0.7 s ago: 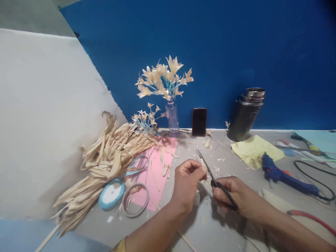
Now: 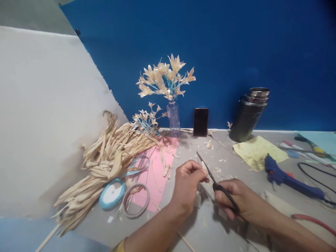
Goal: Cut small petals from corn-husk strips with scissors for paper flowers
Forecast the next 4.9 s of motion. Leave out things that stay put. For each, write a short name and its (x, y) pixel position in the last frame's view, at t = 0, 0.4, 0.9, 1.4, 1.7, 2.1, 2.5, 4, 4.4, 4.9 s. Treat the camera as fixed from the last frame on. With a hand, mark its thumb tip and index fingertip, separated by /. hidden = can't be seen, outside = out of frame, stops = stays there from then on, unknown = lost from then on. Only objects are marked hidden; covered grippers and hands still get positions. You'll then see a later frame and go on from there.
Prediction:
black-handled scissors: (215, 184) (234, 166) (238, 165) (217, 182) (216, 182) (227, 168) (216, 183) (216, 185) (230, 170) (237, 168)
small corn-husk petal piece: (205, 170) (216, 180) (208, 170) (202, 165) (203, 165) (204, 164) (204, 164) (204, 164) (209, 168) (217, 178)
left hand: (207, 173)/(204, 175) (216, 181)/(214, 183) (216, 172)/(211, 177) (204, 164)/(199, 169) (206, 165)/(201, 170) (210, 168)/(204, 171) (208, 166)/(206, 171) (208, 165)/(204, 171) (210, 168)/(207, 174) (216, 174)/(210, 178)
right hand: (208, 193)/(226, 210) (219, 179)/(219, 173) (220, 177)/(223, 175) (208, 188)/(219, 201) (206, 193)/(219, 203) (216, 174)/(224, 191) (208, 194)/(222, 205) (207, 195)/(226, 208) (216, 182)/(223, 185) (221, 179)/(224, 178)

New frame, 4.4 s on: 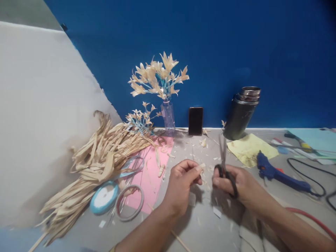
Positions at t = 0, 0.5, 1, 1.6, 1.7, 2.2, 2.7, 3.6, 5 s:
black-handled scissors: (223, 168) (229, 166) (216, 186) (215, 187) (215, 187) (215, 187) (226, 164) (240, 160) (234, 158)
small corn-husk petal piece: (202, 167) (210, 176) (198, 167) (197, 167) (196, 167) (195, 165) (202, 166) (221, 182) (217, 177)
left hand: (203, 166)/(201, 172) (209, 172)/(203, 176) (196, 163)/(192, 168) (195, 163)/(191, 168) (195, 163)/(191, 167) (196, 163)/(191, 167) (199, 163)/(195, 168) (222, 184)/(215, 183) (221, 184)/(213, 183)
right hand: (210, 181)/(216, 183) (214, 177)/(217, 177) (215, 200)/(223, 214) (216, 206)/(228, 212) (215, 205)/(229, 211) (214, 203)/(231, 211) (211, 180)/(214, 176) (229, 176)/(226, 172) (224, 173)/(218, 171)

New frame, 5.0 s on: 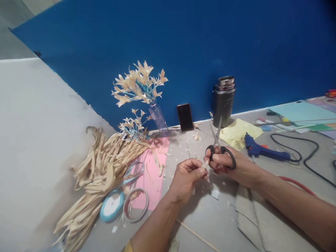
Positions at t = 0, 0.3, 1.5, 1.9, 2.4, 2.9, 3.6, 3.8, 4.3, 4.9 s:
black-handled scissors: (217, 146) (216, 149) (226, 135) (224, 137) (218, 141) (213, 149) (213, 151) (213, 150) (219, 142) (227, 133)
left hand: (209, 170)/(204, 171) (211, 172)/(205, 172) (184, 175)/(187, 171) (192, 168)/(192, 168) (190, 171)/(196, 171) (197, 169)/(196, 170) (203, 166)/(203, 170) (204, 168)/(202, 170) (198, 158)/(196, 158) (187, 131)/(191, 133)
right hand: (209, 161)/(206, 159) (209, 165)/(209, 162) (215, 144)/(218, 143) (213, 146)/(218, 146) (210, 153)/(215, 152) (206, 162)/(207, 157) (204, 163)/(206, 160) (205, 162)/(207, 160) (210, 152)/(211, 150) (216, 141)/(219, 142)

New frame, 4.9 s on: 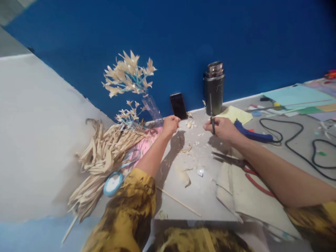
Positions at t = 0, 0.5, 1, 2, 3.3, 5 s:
black-handled scissors: (213, 119) (208, 124) (205, 132) (195, 139) stops
narrow corn-husk strip: hidden hidden hidden (165, 137) (179, 149) (187, 156)
left hand: (178, 120)/(182, 122) (158, 158)/(157, 164) (156, 143)/(161, 142) (164, 142)/(164, 144) (177, 152)/(176, 154) (185, 156)/(185, 160)
right hand: (202, 127)/(206, 128) (201, 130)/(208, 135) (200, 137)/(209, 140) (191, 147)/(194, 150) (187, 157)/(191, 155) (183, 156)/(188, 152)

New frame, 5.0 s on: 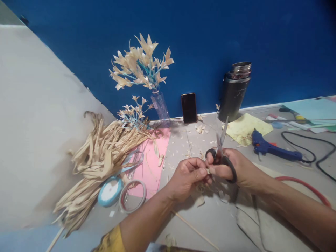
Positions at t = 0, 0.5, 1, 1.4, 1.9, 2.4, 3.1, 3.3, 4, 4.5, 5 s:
black-handled scissors: (220, 153) (222, 151) (209, 158) (202, 171) (214, 153) (220, 151) (202, 169) (202, 168) (218, 151) (218, 153) (216, 156)
narrow corn-husk strip: (209, 171) (206, 169) (193, 156) (186, 155) (191, 157) (206, 170) (191, 155) (192, 155) (197, 160) (205, 172) (206, 177)
left hand: (210, 172)/(205, 174) (205, 167)/(201, 171) (196, 158)/(193, 161) (190, 158)/(186, 161) (196, 158)/(191, 161) (209, 170)/(204, 172) (194, 157)/(192, 160) (196, 157)/(192, 160) (203, 163)/(196, 163) (206, 168)/(201, 172) (209, 176)/(205, 180)
right hand: (206, 171)/(208, 165) (205, 168)/(208, 164) (200, 170)/(204, 173) (197, 189)/(208, 192) (199, 168)/(206, 165) (207, 165)/(209, 161) (193, 178)/(210, 192) (195, 176)/(209, 193) (201, 164)/(206, 159) (205, 169)/(208, 165) (205, 174)/(208, 170)

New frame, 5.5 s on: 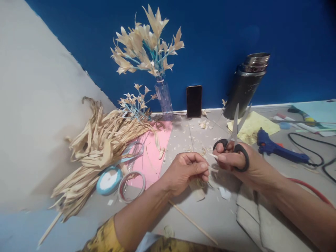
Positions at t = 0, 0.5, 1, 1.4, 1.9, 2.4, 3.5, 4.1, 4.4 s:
black-handled scissors: (233, 142) (229, 144) (224, 142) (224, 142) (215, 165) (208, 169) (207, 168) (214, 152) (226, 144)
wide flat corn-husk strip: (198, 192) (198, 192) (196, 190) (192, 157) (180, 143) (187, 150) (189, 147) (192, 152) (210, 158)
left hand: (212, 166)/(206, 170) (226, 216)/(226, 228) (191, 181)/(189, 181) (184, 154)/(183, 157) (171, 148)/(175, 150) (177, 157)/(183, 156) (187, 152)/(185, 156) (195, 153)/(188, 155) (214, 161)/(205, 162)
right hand: (215, 157)/(217, 155) (211, 157)/(215, 155) (211, 155)/(217, 154) (211, 153)/(216, 158) (216, 177)/(215, 190) (204, 185)/(216, 194) (201, 183)/(218, 187) (203, 165)/(205, 164) (211, 159)/(213, 154)

